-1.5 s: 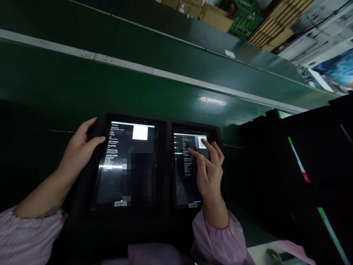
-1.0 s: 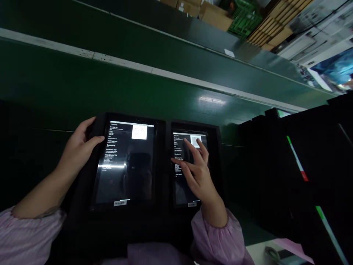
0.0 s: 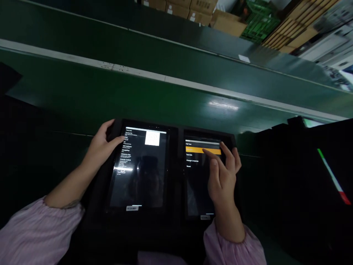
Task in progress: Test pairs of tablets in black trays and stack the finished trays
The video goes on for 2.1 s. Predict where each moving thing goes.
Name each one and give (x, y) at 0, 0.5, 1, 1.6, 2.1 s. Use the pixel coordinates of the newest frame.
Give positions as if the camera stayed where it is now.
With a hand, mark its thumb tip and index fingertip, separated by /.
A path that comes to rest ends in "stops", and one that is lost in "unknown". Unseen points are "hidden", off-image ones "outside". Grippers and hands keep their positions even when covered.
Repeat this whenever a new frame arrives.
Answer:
right hand: (213, 161)/(203, 152) (213, 161)/(203, 152) (213, 162)/(202, 153) (213, 166)/(200, 164) (211, 165)/(199, 162)

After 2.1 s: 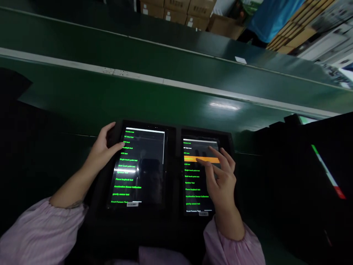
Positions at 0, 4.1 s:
black foam tray: (175, 175) (172, 182)
black tablet: (139, 166) (135, 175)
left hand: (125, 142)/(115, 123) (166, 172)/(159, 140)

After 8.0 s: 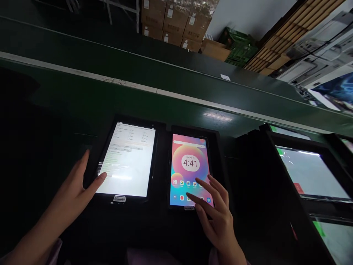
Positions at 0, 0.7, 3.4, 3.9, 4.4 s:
left hand: (103, 168)/(85, 151) (98, 184)/(89, 153) unknown
right hand: (197, 202)/(187, 194) (209, 206)/(194, 200) (206, 161)/(197, 159) (214, 160)/(201, 158) (138, 155)/(132, 152)

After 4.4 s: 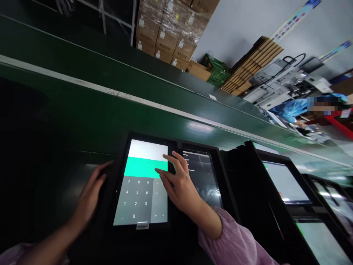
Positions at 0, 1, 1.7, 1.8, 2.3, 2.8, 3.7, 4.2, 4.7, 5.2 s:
left hand: (106, 170)/(111, 164) (130, 175)/(115, 156) (125, 169)/(113, 156) (125, 169)/(113, 156) (124, 166)/(111, 155) (134, 149)/(124, 140) (130, 145)/(124, 137) (130, 148)/(125, 138) (133, 143)/(125, 136) (135, 143)/(125, 133)
right hand: (163, 174)/(155, 170) (149, 196)/(139, 186) (171, 173)/(161, 171) (172, 172)/(163, 171) (206, 166)/(198, 164) (215, 168)/(204, 165) (202, 177)/(189, 176) (215, 172)/(203, 175) (204, 168)/(198, 161) (211, 166)/(203, 161)

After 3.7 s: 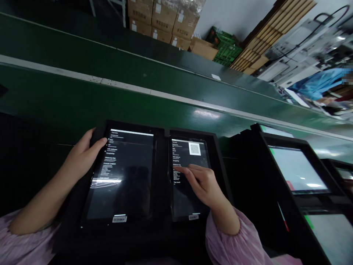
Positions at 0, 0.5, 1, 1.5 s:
left hand: (105, 137)/(102, 129) (105, 140)/(103, 130) (107, 135)/(102, 128) (111, 135)/(104, 125)
right hand: (184, 169)/(173, 168) (200, 163)/(188, 166) (190, 159)/(185, 151) (197, 157)/(190, 151)

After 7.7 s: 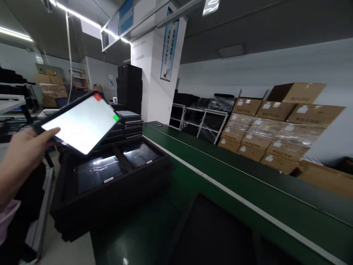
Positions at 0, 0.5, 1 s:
black tablet: (80, 123) (202, 213) (218, 235)
left hand: (64, 130)/(62, 127) (210, 168)/(199, 161) (257, 211)/(245, 203)

